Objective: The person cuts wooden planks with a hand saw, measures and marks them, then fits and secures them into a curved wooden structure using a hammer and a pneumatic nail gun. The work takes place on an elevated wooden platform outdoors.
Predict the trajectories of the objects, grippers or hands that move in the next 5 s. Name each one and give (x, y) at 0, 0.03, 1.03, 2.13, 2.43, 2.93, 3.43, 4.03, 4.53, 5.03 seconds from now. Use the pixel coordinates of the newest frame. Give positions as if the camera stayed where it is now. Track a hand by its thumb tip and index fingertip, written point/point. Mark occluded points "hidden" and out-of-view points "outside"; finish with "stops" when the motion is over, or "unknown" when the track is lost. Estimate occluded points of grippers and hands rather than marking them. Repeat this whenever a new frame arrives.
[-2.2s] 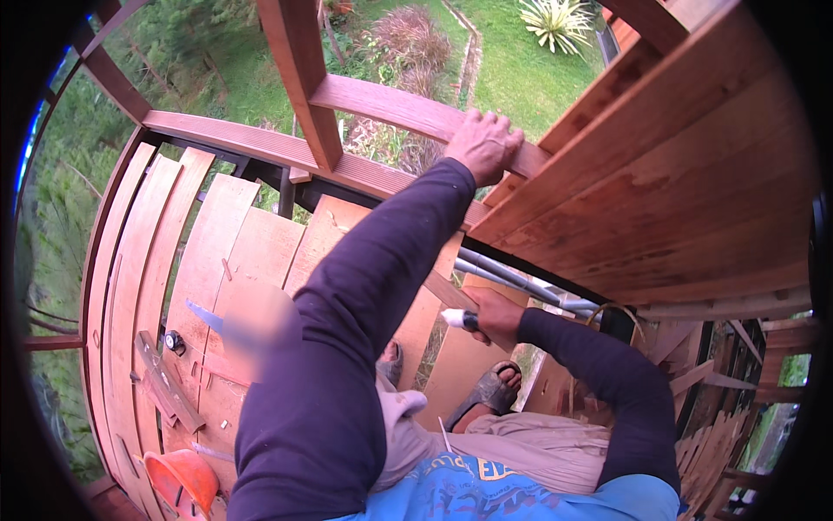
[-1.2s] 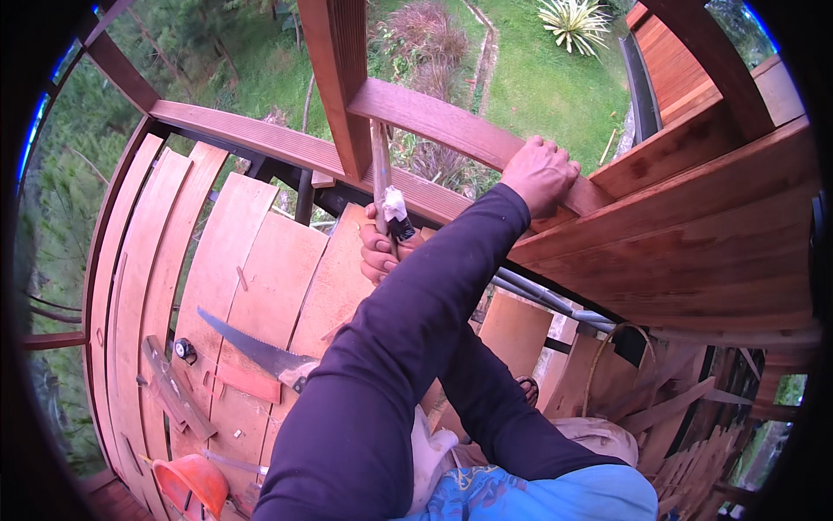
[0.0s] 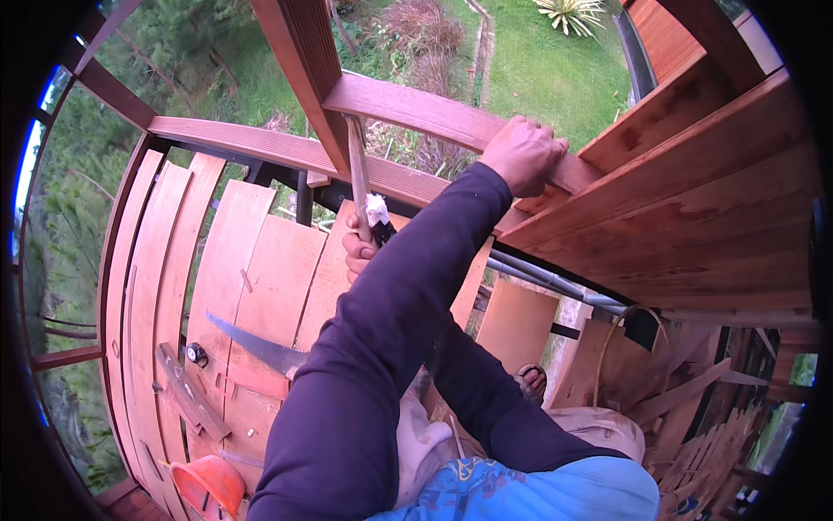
hatchet with wooden handle: (358, 176) (363, 179) (345, 286) (358, 295) stops
left hand: (543, 159)/(551, 151) (545, 160)/(553, 151) (453, 98)/(422, 98) (420, 87)/(409, 83) (468, 131)/(481, 97) (545, 177)/(539, 147) (540, 170)/(545, 128) (549, 192)/(550, 157) (577, 205)/(580, 178) (451, 275)/(464, 233)
right hand: (380, 229)/(355, 219) (381, 231)/(358, 221) (363, 326)/(372, 322) (609, 305)/(629, 288) (661, 293)/(692, 294) (662, 282)/(688, 278) (594, 289)/(591, 291) (601, 294)/(598, 289) (593, 302)/(593, 302) (563, 314)/(562, 311)

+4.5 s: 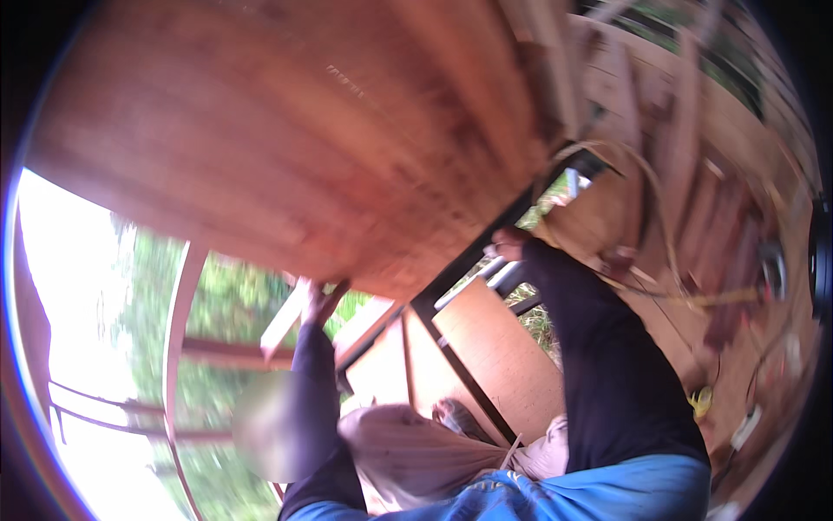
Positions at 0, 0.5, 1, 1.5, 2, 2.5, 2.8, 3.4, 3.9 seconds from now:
black tape measure with yellow blade: hidden hidden outside outside outside outside outside (370, 480) (316, 520)
left hand: (340, 292)/(329, 281) (378, 382)/(356, 361) (368, 421)/(361, 415) (369, 518)/outside outside outside (364, 517)/outside (393, 473)/(385, 469) (329, 519)/(328, 517)
right hand: (487, 258)/(488, 257) (471, 300)/(475, 297) (472, 325)/(466, 324) (445, 344)/(442, 342) (379, 383)/(374, 380) (406, 434)/(397, 435) (393, 459)/(386, 461) (393, 468)/(395, 469) (368, 410)/(366, 414)

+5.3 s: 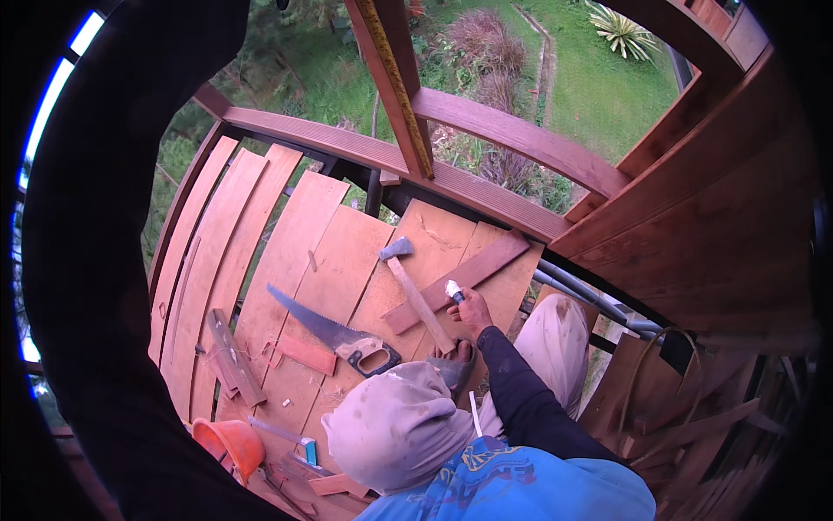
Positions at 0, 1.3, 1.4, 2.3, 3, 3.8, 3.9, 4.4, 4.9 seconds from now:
black tape measure with yellow blade: (388, 72) (383, 50) (385, 48) stops

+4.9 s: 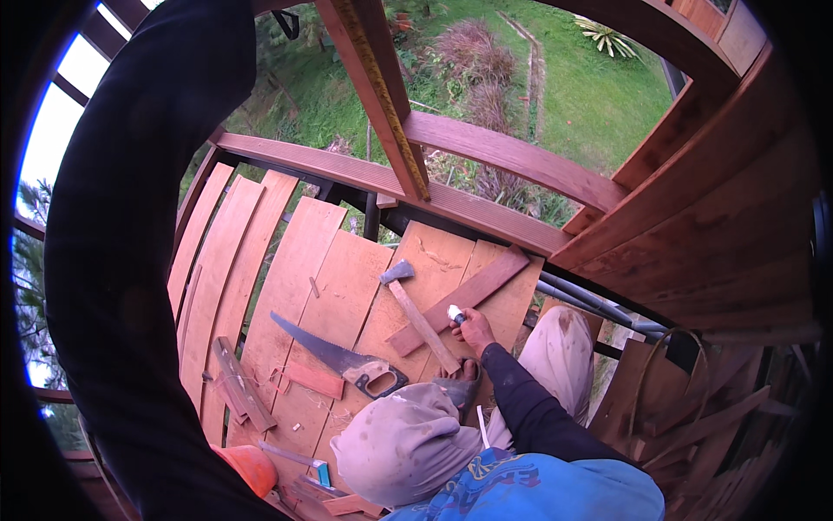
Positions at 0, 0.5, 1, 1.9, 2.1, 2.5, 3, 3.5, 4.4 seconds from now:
hatchet with wooden handle: (415, 314) (415, 314) (415, 314) (415, 314) (415, 314) (413, 315) (432, 296) (429, 226) (416, 245)
black tape measure with yellow blade: (372, 72) (382, 93) (393, 139) (418, 158) (419, 158) (413, 163) (169, 179) (231, 366) (272, 381)
left hand: outside outside (412, 256)/(415, 250) (468, 365)/(465, 365) (466, 363)/(464, 363) (447, 329)/(444, 327) (174, 182)/(169, 175) (232, 360)/(234, 367) (275, 367)/(278, 372)
right hand: (460, 320)/(452, 316) (461, 320)/(452, 317) (460, 319)/(454, 316) (439, 335)/(436, 327) (433, 338)/(435, 323) (421, 341)/(422, 323) (421, 320)/(420, 318) (427, 225)/(414, 218) (420, 238)/(405, 233)

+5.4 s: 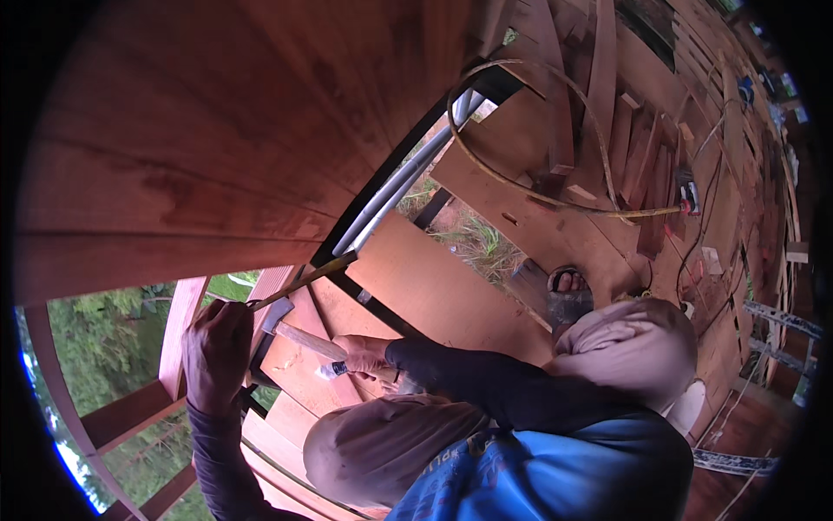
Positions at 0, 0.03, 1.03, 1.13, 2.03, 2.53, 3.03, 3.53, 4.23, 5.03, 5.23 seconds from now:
hatchet with wooden handle: (310, 340) (310, 335) (329, 262) (334, 258) (343, 263) (354, 235) (363, 230) (387, 188) outside outside outside
black tape measure with yellow blade: (228, 319) (226, 315) hidden hidden outside outside outside hidden (267, 277) (285, 295) (295, 296)
right hand: (328, 374)/(333, 357) (327, 368)/(333, 353) (366, 279)/(353, 305) (366, 285)/(352, 301) (380, 297)/(373, 299) (402, 252)/(383, 279) (409, 245)/(399, 272) (431, 220)/(415, 224) (572, 18)/outside outside outside

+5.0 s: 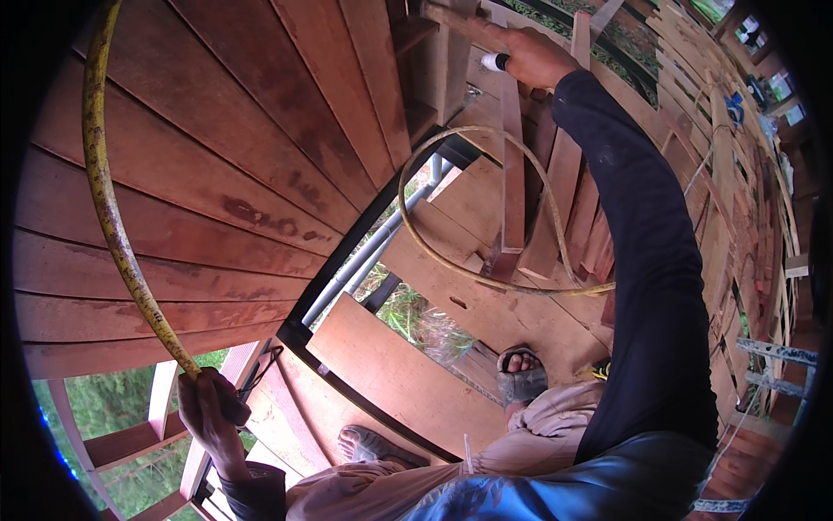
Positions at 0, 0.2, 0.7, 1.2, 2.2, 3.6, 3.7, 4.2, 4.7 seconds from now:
hatchet with wooden handle: (456, 21) (458, 28) (456, 21) (474, 24) (461, 280) (347, 404) stops
black tape measure with yellow blade: (225, 397) (230, 401) (245, 406) (252, 409) (304, 428) (299, 495) hidden hidden hidden
left hand: (199, 377)/(215, 382) (205, 378)/(221, 388) (220, 381)/(233, 392) (230, 383)/(240, 393) (310, 420)/(311, 424) (295, 485)/(287, 483) (278, 469)/(272, 466) (239, 372)/(239, 363) (361, 302)/(361, 292)
right hand: (501, 55)/(476, 18) (496, 56)/(474, 19) (495, 52)/(465, 14) (492, 57)/(470, 18) (498, 316)/(485, 285) (371, 385)/(359, 382) (366, 378)/(356, 375) (479, 287)/(471, 277) (672, 275)/(665, 277)

